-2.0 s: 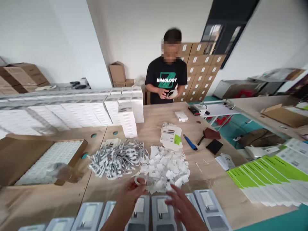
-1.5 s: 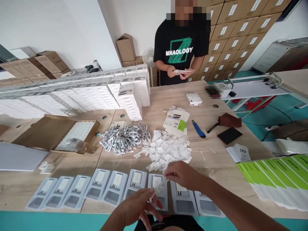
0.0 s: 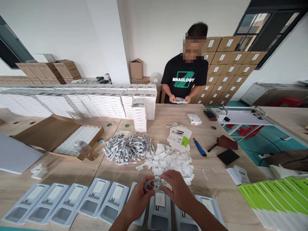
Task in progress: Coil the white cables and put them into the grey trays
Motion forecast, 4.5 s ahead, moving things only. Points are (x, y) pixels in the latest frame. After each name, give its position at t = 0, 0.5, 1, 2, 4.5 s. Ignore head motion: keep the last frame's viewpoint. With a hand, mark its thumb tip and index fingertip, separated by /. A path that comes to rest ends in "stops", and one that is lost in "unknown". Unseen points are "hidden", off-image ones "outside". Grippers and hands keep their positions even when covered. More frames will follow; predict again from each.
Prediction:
white cable: (155, 185) (154, 187) (156, 185) (211, 220) hidden
left hand: (154, 191)/(154, 180) (151, 187)/(156, 190) (156, 185)/(159, 194) (163, 201)/(162, 192) (152, 155)/(154, 152)
right hand: (163, 187)/(160, 177) (163, 184)/(163, 188) (158, 180)/(160, 186) (215, 217)/(214, 218) unknown

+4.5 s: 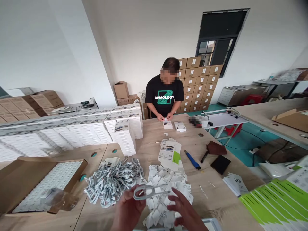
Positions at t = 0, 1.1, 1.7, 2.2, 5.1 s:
white cable: (147, 192) outside (151, 223) (151, 216) hidden
left hand: (136, 193)/(139, 187) (151, 220)/(155, 230) (149, 222)/(151, 215) (148, 221)/(149, 211) (130, 189)/(133, 187)

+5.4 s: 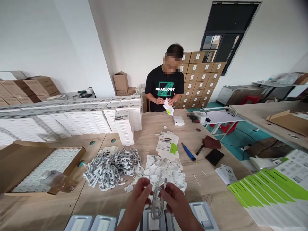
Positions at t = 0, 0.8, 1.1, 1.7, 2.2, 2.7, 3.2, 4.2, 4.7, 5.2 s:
white cable: (157, 201) (158, 202) (157, 206) (160, 205) (156, 205) (156, 207) (158, 223) outside stops
left hand: (153, 186)/(153, 186) (155, 195)/(153, 210) (153, 198)/(155, 208) (158, 207)/(161, 207) (152, 210)/(155, 206) (155, 212)/(157, 218) (155, 226)/outside outside (114, 172)/(110, 176) (111, 179)/(111, 181)
right hand: (160, 190)/(159, 192) (164, 195)/(166, 202) (161, 200)/(160, 208) (166, 203)/(161, 199) (163, 207)/(164, 211) (159, 203)/(159, 209) (163, 219)/(164, 224) outside unknown

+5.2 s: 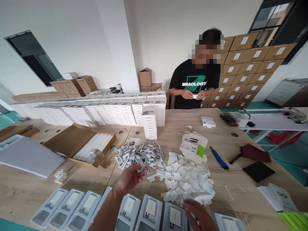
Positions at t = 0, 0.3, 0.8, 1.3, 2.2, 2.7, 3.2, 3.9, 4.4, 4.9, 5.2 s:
white cable: (142, 164) (171, 200) (174, 209) (178, 200) (174, 213) (173, 214) outside (142, 229) (146, 227) stops
left hand: (141, 165)/(141, 167) (164, 194)/(168, 210) (173, 203)/(173, 209) (172, 208)/(173, 209) (174, 219)/(176, 228) (175, 220)/(176, 224) (166, 228)/outside outside outside/(132, 230) (111, 222)/(116, 216) (95, 192)/(101, 196)
right hand: (186, 207)/(179, 197) (179, 191)/(175, 190) (179, 196)/(180, 202) (186, 210)/(182, 190) (177, 206)/(180, 214) (178, 207)/(178, 214) (173, 226)/(172, 224) outside (146, 196)/(145, 197) (139, 158)/(140, 158) (139, 152)/(144, 152)

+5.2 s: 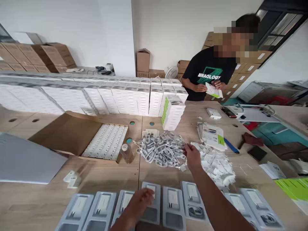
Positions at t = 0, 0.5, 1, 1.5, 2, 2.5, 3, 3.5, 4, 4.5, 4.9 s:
white cable: (180, 151) (164, 176) (161, 188) (162, 195) (169, 191) (164, 196) (163, 198) (163, 198) (170, 207) (179, 223) (176, 227)
left hand: (153, 195)/(154, 196) (160, 177)/(159, 184) (155, 191)/(155, 193) (164, 195)/(162, 195) (163, 197)/(163, 196) (160, 191)/(158, 186) (157, 197)/(158, 196) (160, 200)/(162, 199) (160, 206)/(164, 207) (161, 224)/(169, 219) (169, 224)/(171, 221)
right hand: (184, 144)/(184, 144) (172, 183)/(168, 175) (170, 182)/(169, 186) (164, 180)/(164, 185) (169, 187)/(167, 189) (168, 197)/(164, 188) (172, 191)/(169, 195) (164, 188)/(165, 192) (175, 209)/(171, 201) (180, 221)/(176, 219) (176, 228)/(174, 223)

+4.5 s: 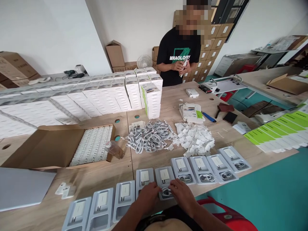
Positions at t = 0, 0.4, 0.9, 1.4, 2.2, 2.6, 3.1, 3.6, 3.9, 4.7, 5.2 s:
white cable: (166, 192) (166, 196) (173, 193) (171, 193) (169, 192) stops
white cable: hidden hidden hidden hidden (159, 140) (146, 154) (147, 169) (148, 164) (147, 166) (144, 173) (146, 167)
left hand: (155, 198)/(161, 193) (163, 197)/(164, 194) (169, 201)/(166, 197) unknown
right hand: (171, 191)/(168, 190) (171, 198)/(168, 195) (158, 148)/(156, 146) (152, 137)/(150, 137) (162, 134)/(160, 137) (151, 156)/(150, 156) (155, 157)/(154, 159) (152, 157)/(153, 161) (151, 161)/(152, 165) (152, 168)/(152, 169) (149, 163)/(150, 167)

